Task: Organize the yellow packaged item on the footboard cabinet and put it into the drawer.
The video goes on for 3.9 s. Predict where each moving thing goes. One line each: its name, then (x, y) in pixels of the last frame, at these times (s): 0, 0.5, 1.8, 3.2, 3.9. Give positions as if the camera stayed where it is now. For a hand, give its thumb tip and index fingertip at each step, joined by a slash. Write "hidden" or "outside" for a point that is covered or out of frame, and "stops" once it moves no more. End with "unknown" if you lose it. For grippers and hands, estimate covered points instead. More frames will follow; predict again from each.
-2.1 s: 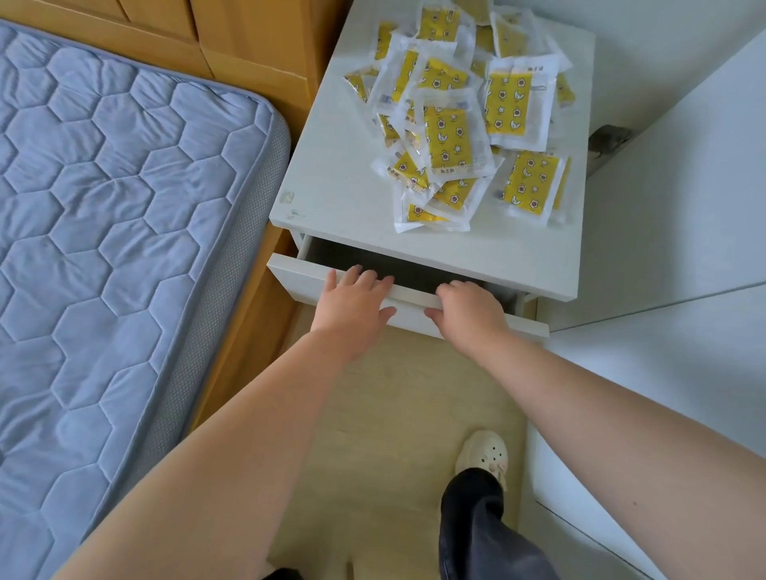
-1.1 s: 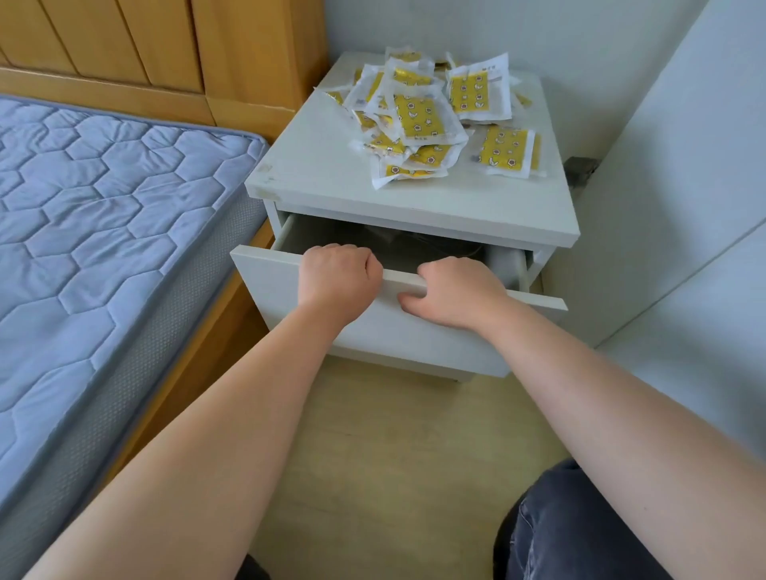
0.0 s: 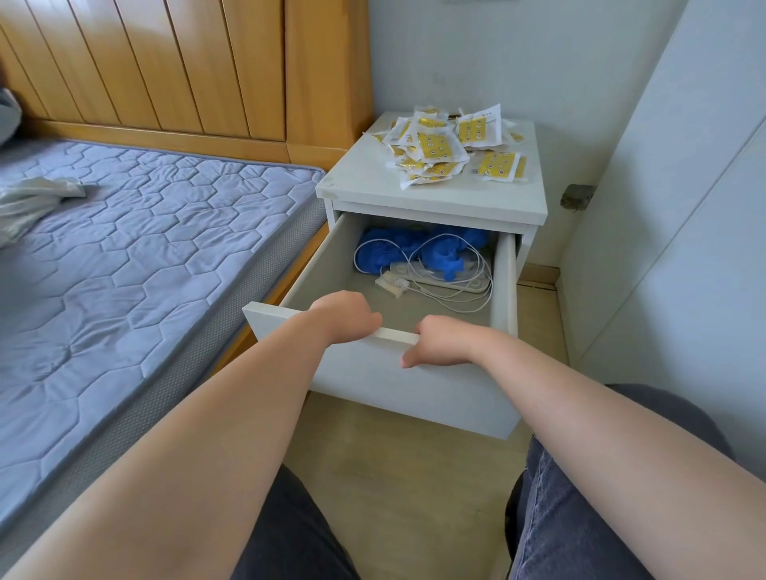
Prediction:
white drawer: (401, 309) (399, 316) (408, 325) stops
yellow and white packet: (436, 145) (436, 145) (436, 145) (424, 184) (395, 213)
left hand: (371, 314)/(356, 327) (377, 319)/(370, 341) (388, 206)/(389, 182) (364, 200)/(380, 190) (378, 200)/(377, 199)
right hand: (399, 362)/(419, 355) (407, 373)/(422, 373) (437, 179)/(446, 154) (416, 202)/(420, 170) (429, 201)/(398, 174)

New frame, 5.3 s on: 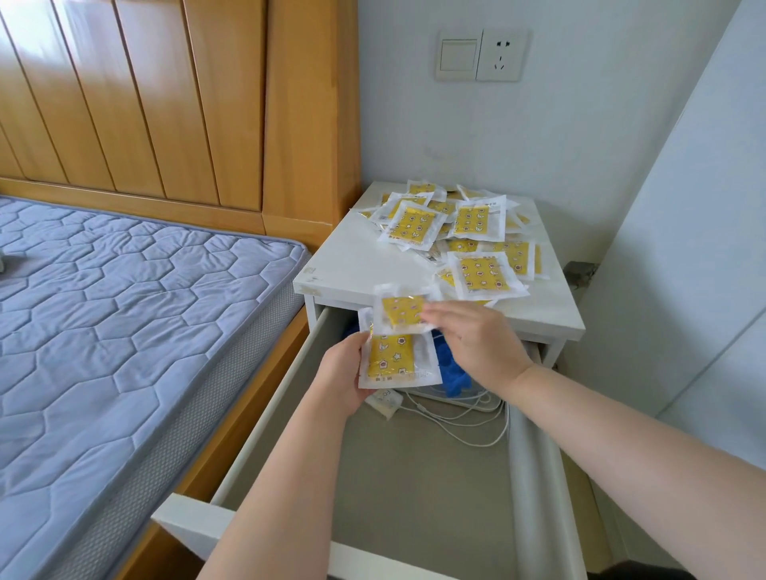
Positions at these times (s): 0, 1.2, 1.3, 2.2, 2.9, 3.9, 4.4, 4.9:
yellow and white packet: (393, 355) (347, 434) (343, 449) (328, 505) (318, 517) (315, 512) stops
yellow and white packet: (482, 274) (423, 475) (416, 512) (416, 539) (389, 539) (382, 530) (371, 523) (369, 529)
left hand: (370, 336)/(384, 335) (353, 428)/(340, 406) (349, 448)/(338, 423) (311, 472)/(333, 425) (320, 508)/(319, 476) (315, 495)/(318, 466) (319, 496)/(328, 468) (328, 501)/(334, 475)
right hand: (447, 324)/(424, 315) (447, 472)/(434, 465) (434, 521)/(429, 501) (411, 531)/(412, 483) (375, 539)/(383, 490) (395, 544)/(435, 551) (389, 518)/(417, 494) (371, 546)/(385, 486)

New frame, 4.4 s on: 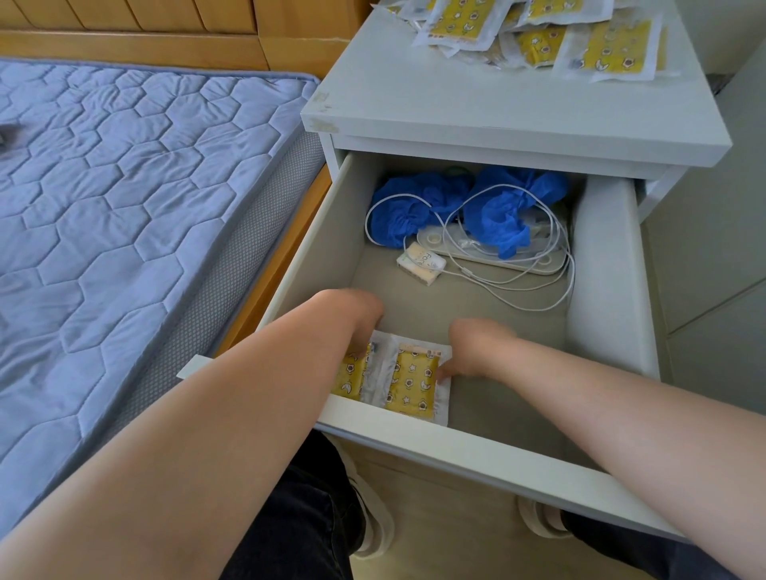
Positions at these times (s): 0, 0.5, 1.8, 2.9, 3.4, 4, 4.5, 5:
yellow and white packet: (463, 17) (463, 17) (463, 17) (463, 17) (463, 18) (479, 50) (480, 58) (475, 24)
yellow and white packet: (558, 5) (558, 5) (558, 5) (558, 5) (558, 5) (610, 4) (509, 39) (498, 53)
left hand: (360, 356)/(368, 331) (369, 361)/(374, 337) (499, 94)/(498, 34) (467, 28)/(426, 3) (464, 28)/(449, 18) (457, 48)/(450, 20) (453, 13)/(475, 9) (474, 36)/outside
right hand: (432, 376)/(462, 355) (414, 400)/(427, 347) (603, 86)/(627, 38) (576, 39)/outside (578, 39)/outside outside/(663, 4) (547, 49)/(543, 67) (660, 16)/outside

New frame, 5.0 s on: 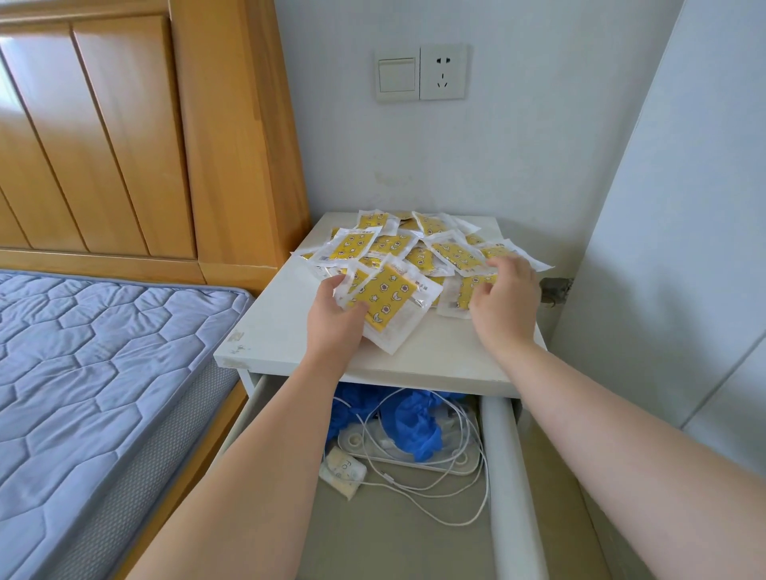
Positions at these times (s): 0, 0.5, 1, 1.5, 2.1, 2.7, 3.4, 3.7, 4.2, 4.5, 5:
yellow and white packet: (363, 287) (366, 283) (367, 282) (364, 282) (366, 282) (351, 280) (299, 391) (290, 461) (305, 467) (304, 465) (307, 473)
yellow and white packet: (387, 298) (391, 303) (391, 302) (390, 303) (390, 302) (378, 294) (317, 394) (307, 471) (321, 483) (319, 481) (320, 493)
yellow and white packets: (472, 293) (472, 293) (472, 293) (478, 306) (470, 308) (470, 313) (476, 377) (420, 569) outside outside outside
yellow and white packet: (503, 254) (502, 256) (482, 244) (479, 242) (479, 242) (479, 242) (479, 242) hidden hidden hidden hidden
left hand: (362, 296)/(344, 267) (355, 301)/(356, 262) (355, 300)/(354, 263) (353, 300)/(351, 265) (353, 298)/(352, 264) (338, 299)/(329, 265) (282, 411)/(285, 377) (277, 472)/(284, 453) (287, 487)/(293, 457) (290, 471)/(288, 450) (291, 483)/(290, 461)
right hand: (492, 283)/(492, 260) (525, 275)/(522, 278) (503, 265)/(501, 243) (502, 290)/(496, 263) (448, 291)/(484, 289) (455, 293)/(475, 283) (467, 338)/(464, 324) (397, 517)/(410, 508) outside/(413, 576) (425, 551)/(441, 577) outside

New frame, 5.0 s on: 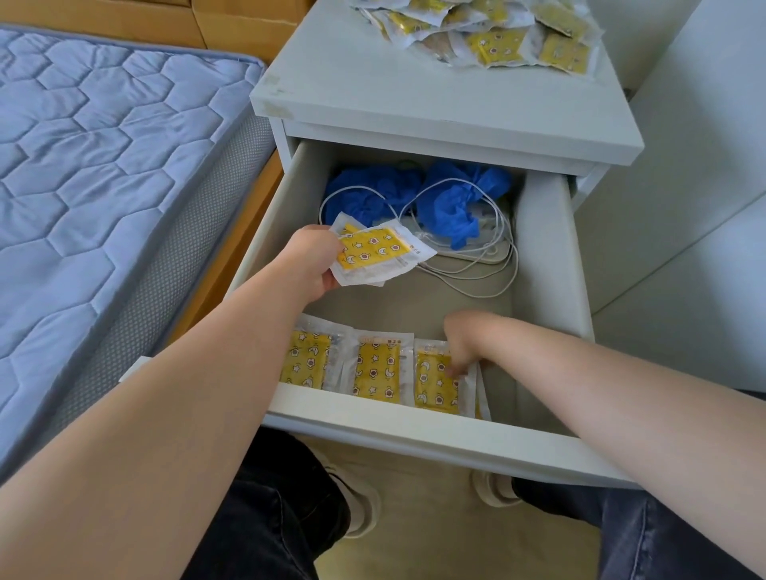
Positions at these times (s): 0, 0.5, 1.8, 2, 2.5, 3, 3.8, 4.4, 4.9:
yellow and white packet: (356, 237) (374, 227) (380, 369) stops
yellow and white packet: (373, 249) (390, 254) (488, 383) (483, 390) stops
left hand: (341, 244)/(335, 232) (362, 248)/(356, 229) (376, 354)/(390, 326) (378, 364)/(391, 332) (386, 382)/(395, 334) (389, 376)/(396, 336) (386, 396)/(396, 343) (406, 311)/(408, 286) (483, 110)/(488, 87)
right hand: (450, 374)/(467, 361) (429, 259)/(429, 273) (473, 360)/(473, 348) (468, 372)/(475, 350) (462, 387)/(472, 357) (434, 377)/(441, 342) (436, 400)/(425, 343) (434, 314)/(439, 294) (540, 120)/(528, 106)

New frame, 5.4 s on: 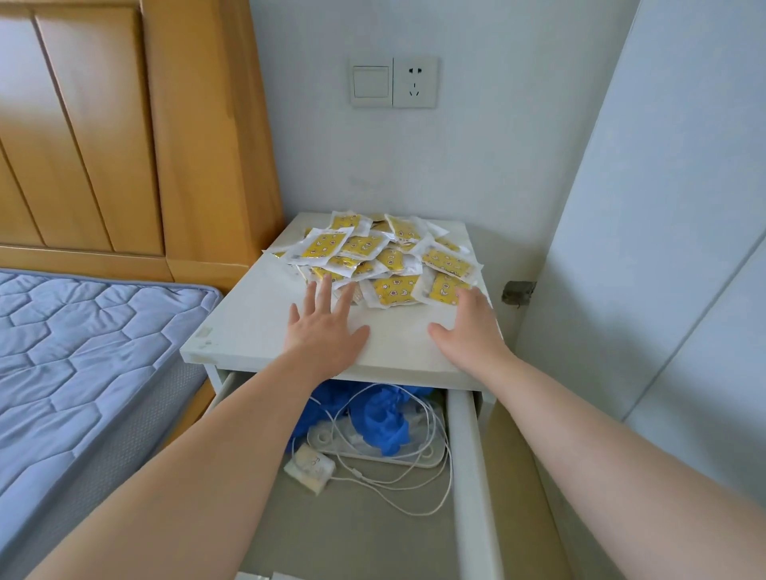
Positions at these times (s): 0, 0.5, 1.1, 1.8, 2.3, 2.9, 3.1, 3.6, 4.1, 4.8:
yellow and white packet: (448, 288) (442, 281) (426, 322) (413, 316) (428, 316) (428, 307) (428, 307) (421, 311) (425, 318) (393, 277)
yellow and white packet: (448, 262) (445, 260) (444, 288) (464, 298) (486, 334) (468, 340) (475, 337) (442, 329) (457, 332) (407, 320)
yellow and white packet: (395, 289) (395, 289) (382, 300) (387, 298) (386, 296) (378, 297) (376, 296) (376, 296) (376, 296) (354, 297)
left hand: (364, 321)/(349, 277) (368, 315)/(358, 279) (371, 312)/(366, 280) (380, 321)/(383, 293) (377, 322)/(382, 293) (376, 322)/(387, 297) (376, 322)/(382, 291) (376, 321)/(379, 290) (374, 319)/(374, 289) (352, 278)/(350, 312)
right hand: (430, 321)/(458, 284) (432, 280)/(447, 273) (427, 300)/(446, 288) (410, 303)/(415, 292) (460, 331)/(422, 294) (446, 301)/(479, 295) (460, 299)/(490, 317) (408, 293)/(413, 279) (422, 326)/(423, 284) (398, 287)/(406, 277)

